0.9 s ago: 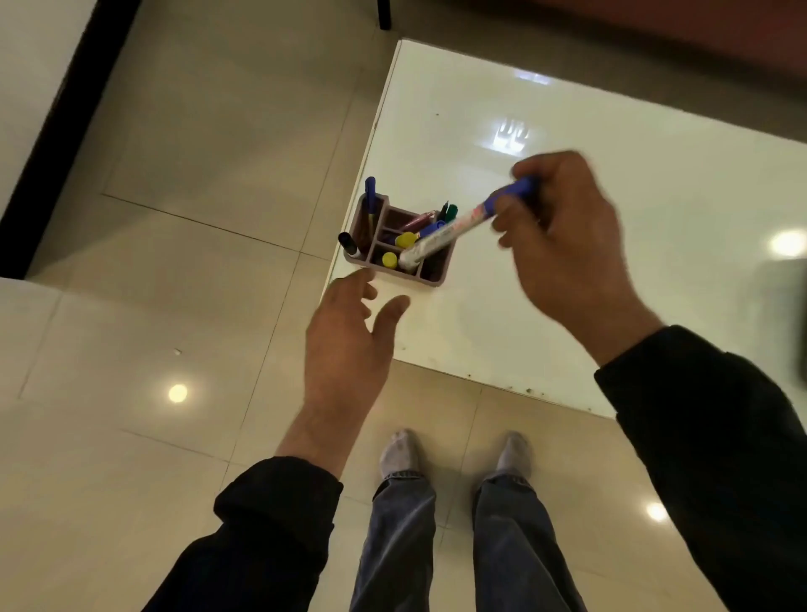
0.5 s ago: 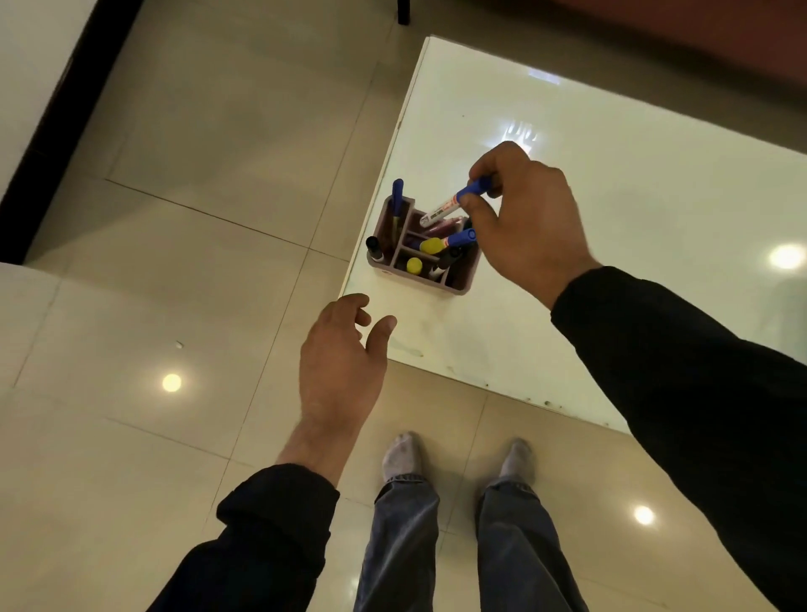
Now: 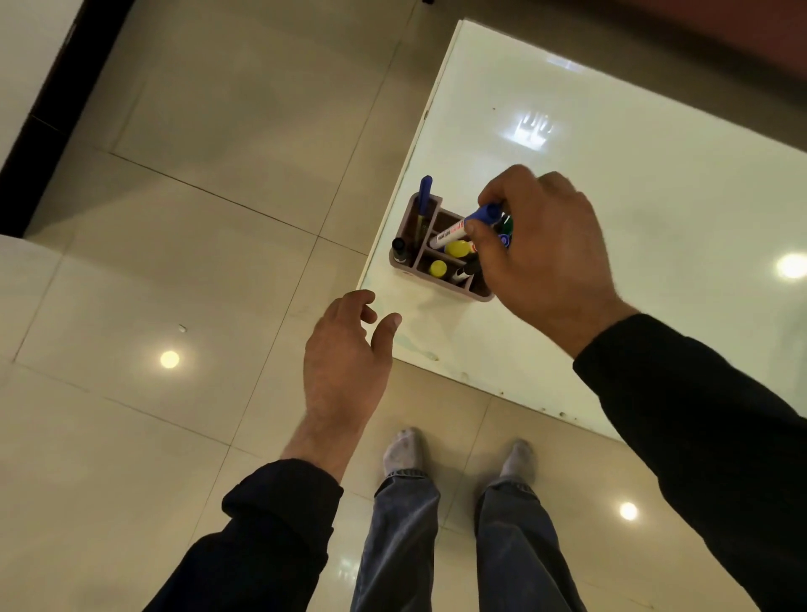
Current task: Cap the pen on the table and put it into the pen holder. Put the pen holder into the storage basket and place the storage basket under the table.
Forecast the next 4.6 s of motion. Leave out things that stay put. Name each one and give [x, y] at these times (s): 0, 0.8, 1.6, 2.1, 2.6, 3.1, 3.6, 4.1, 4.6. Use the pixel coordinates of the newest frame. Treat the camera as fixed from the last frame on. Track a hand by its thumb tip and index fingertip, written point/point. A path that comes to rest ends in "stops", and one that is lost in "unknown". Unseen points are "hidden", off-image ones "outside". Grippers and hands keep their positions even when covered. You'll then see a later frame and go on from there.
white marker with blue cap: [464, 227] [459, 228] [453, 249] [735, 312] outside outside outside outside outside
mauve pen holder with pens: [444, 251] [444, 251] [454, 254] [734, 318] outside outside outside outside outside
left hand: [395, 310]/[371, 293] [403, 308]/[380, 286] [419, 286]/[418, 239] [684, 351]/[717, 296] outside outside outside outside outside
right hand: [474, 223]/[485, 206] [463, 219]/[465, 210] [487, 307]/[517, 228] [768, 394]/outside outside outside outside outside outside

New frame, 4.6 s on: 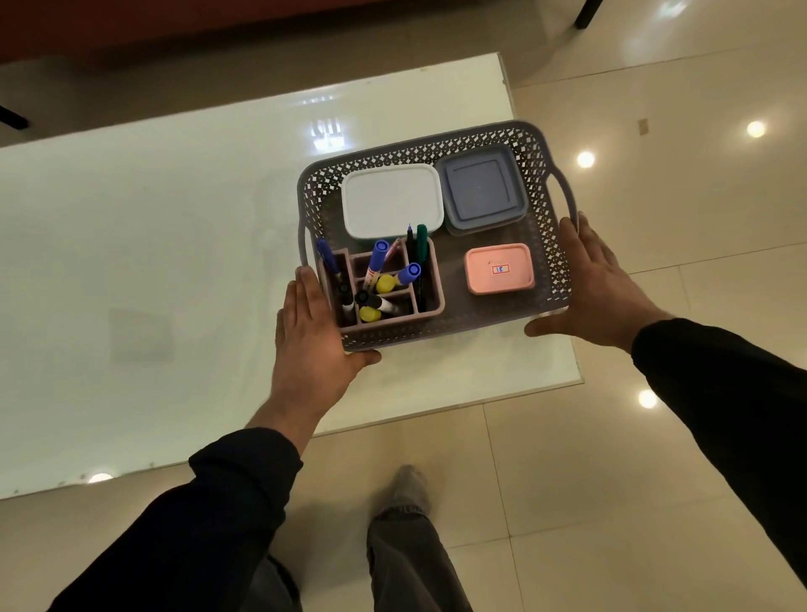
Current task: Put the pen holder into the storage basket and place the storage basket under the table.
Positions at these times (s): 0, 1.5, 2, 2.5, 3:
white marker with blue cap: [375, 266] outside outside [110, 456] [110, 421]
mauve pen holder with pens: [383, 284] outside outside [117, 470] [117, 437]
gray perforated storage basket: [436, 235] [91, 569] [176, 511] [203, 385] [201, 358]
left hand: [380, 351]/[310, 267] outside outside [116, 510]/[66, 468] [114, 468]/[59, 443]
right hand: [525, 329]/[558, 216] outside outside/[187, 569] [209, 485]/[218, 435] [206, 451]/[218, 411]

